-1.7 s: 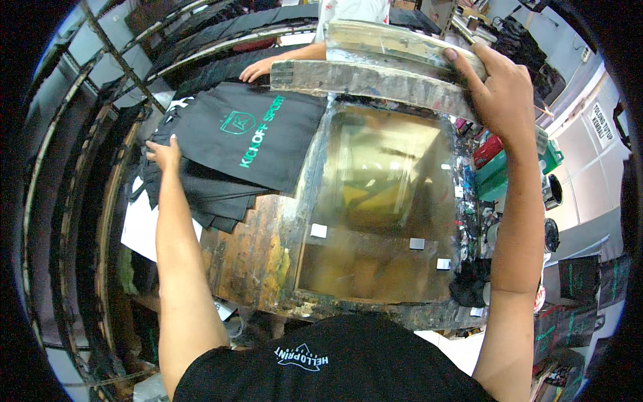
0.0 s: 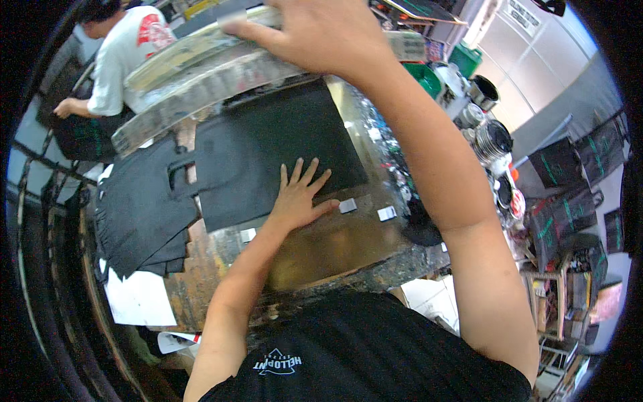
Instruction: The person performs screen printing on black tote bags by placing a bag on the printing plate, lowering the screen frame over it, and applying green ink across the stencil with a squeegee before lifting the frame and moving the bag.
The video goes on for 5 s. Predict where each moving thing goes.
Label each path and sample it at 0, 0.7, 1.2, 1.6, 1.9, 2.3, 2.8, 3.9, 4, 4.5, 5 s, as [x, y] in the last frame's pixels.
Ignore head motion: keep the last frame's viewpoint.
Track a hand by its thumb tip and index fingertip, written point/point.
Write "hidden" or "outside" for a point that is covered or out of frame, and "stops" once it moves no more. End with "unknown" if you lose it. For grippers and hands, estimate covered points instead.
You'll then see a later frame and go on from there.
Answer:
wooden screen printing frame with green mesh: [256, 78] [255, 77] [281, 141] [287, 149] [293, 155] [292, 153] [290, 150] [290, 150] [290, 150] [294, 151] [278, 137]
wooden squeegee: [231, 38] [227, 43] [284, 171] [294, 199] [277, 133] [266, 88] [266, 87] [299, 211] [297, 206] [302, 219] [251, 101]
black tote bag: [273, 153] [294, 157] hidden hidden hidden hidden hidden hidden hidden hidden [294, 181]
left hand: [337, 205]/[327, 170] [339, 197]/[315, 159] [248, 234]/[218, 216] [266, 248]/[223, 227] [265, 255]/[223, 233] [265, 257]/[225, 237] [255, 98]/[233, 86] [296, 218]/[266, 217] [295, 218]/[266, 211] [257, 255]/[221, 234] [195, 188]/[146, 182]
right hand: [236, 23]/[289, 19] [225, 23]/[282, 20] [329, 168]/[318, 140] [334, 200]/[323, 176] [314, 132]/[302, 110] [290, 90]/[281, 69] [289, 85]/[280, 74] [333, 199]/[328, 192] [333, 198]/[327, 190] [315, 233]/[327, 203] [261, 106]/[305, 76]

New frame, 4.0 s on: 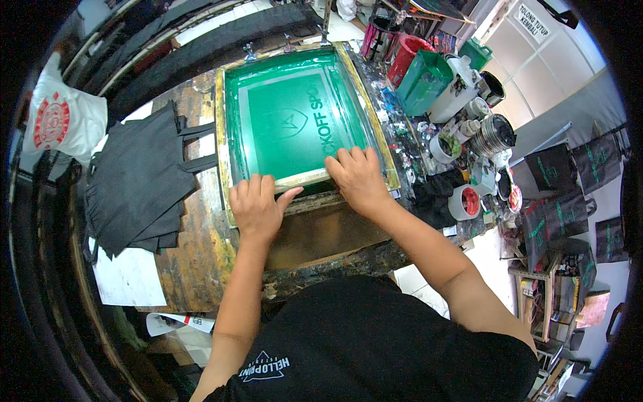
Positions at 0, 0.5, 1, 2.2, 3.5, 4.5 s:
wooden screen printing frame with green mesh: [299, 123] [302, 125] [293, 105] [268, 37] [266, 45] [292, 39]
wooden squeegee: [301, 181] [307, 194] [276, 61] outside [248, 3] outside
black tote bag: hidden hidden [315, 145] [168, 143] [102, 155] hidden
black tote bag: hidden hidden hidden hidden [135, 187] [302, 126]
left hand: [299, 193]/[269, 185] [255, 232]/[218, 209] [199, 154]/[145, 147] [91, 182]/[92, 182] [161, 201]/[158, 184] [365, 186]/[343, 144]
right hand: [339, 175]/[333, 167] [320, 209]/[334, 179] [287, 66]/[333, 43] outside outside outside

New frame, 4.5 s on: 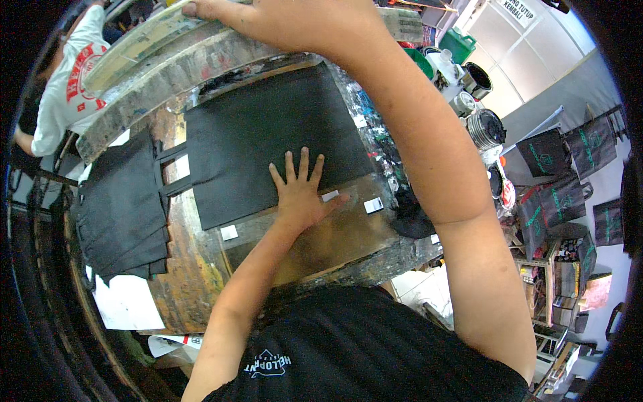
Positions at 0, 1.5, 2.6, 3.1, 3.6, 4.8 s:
wooden screen printing frame with green mesh: [236, 60] [275, 142] stops
wooden squeegee: [191, 25] [264, 184] [240, 67] [250, 71] [253, 111] [282, 215]
left hand: [344, 197]/[318, 155] [247, 249]/[201, 227] [212, 136]/[186, 111] [242, 74]/[222, 72] [244, 119]/[219, 121] [240, 252]/[207, 231]
right hand: [187, 5]/outside [309, 180]/[296, 155] [268, 58]/[260, 47] [280, 66]/[274, 59] [288, 106]/[277, 92] [303, 233]/[312, 200]

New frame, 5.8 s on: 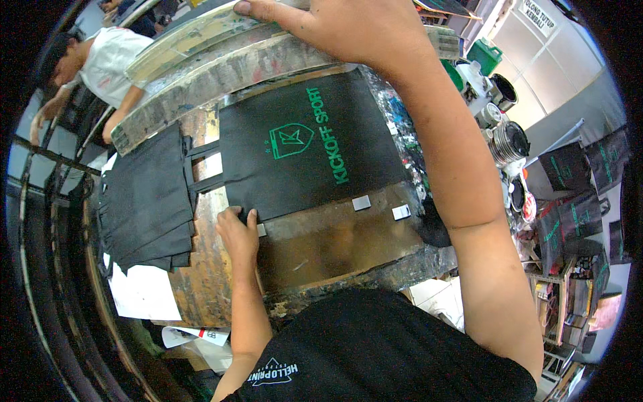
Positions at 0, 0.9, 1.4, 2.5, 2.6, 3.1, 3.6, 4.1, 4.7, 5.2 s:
wooden screen printing frame with green mesh: [271, 65] [263, 67] [257, 62] [248, 68] [246, 71] [249, 68] [277, 59] [261, 61] [301, 144] [309, 147]
wooden squeegee: [231, 25] [236, 26] [237, 16] [227, 28] [220, 31] [228, 24] [240, 17] [213, 27] [308, 163] [298, 153]
black tote bag: [309, 143] [233, 177] [83, 156] [83, 156] [83, 156] [83, 156] hidden hidden hidden hidden
black tote bag: hidden hidden hidden [146, 204] [145, 204] [243, 174] [307, 146] [309, 151] hidden hidden
left hand: [253, 214]/[232, 208] [144, 175]/[143, 166] [142, 200]/[130, 200] [165, 227]/[160, 208] [157, 231]/[154, 213] [296, 205]/[296, 181] [374, 217]/[366, 174] [318, 185]/[291, 148] [273, 241]/[229, 219] [275, 253]/[230, 229]
right hand: [247, 4]/[314, 8] [247, 6]/[323, 11] outside [271, 2]/outside [260, 5]/outside [247, 0]/[322, 4] outside [245, 6]/[313, 2] [350, 170]/[343, 140] [340, 152]/[325, 123]

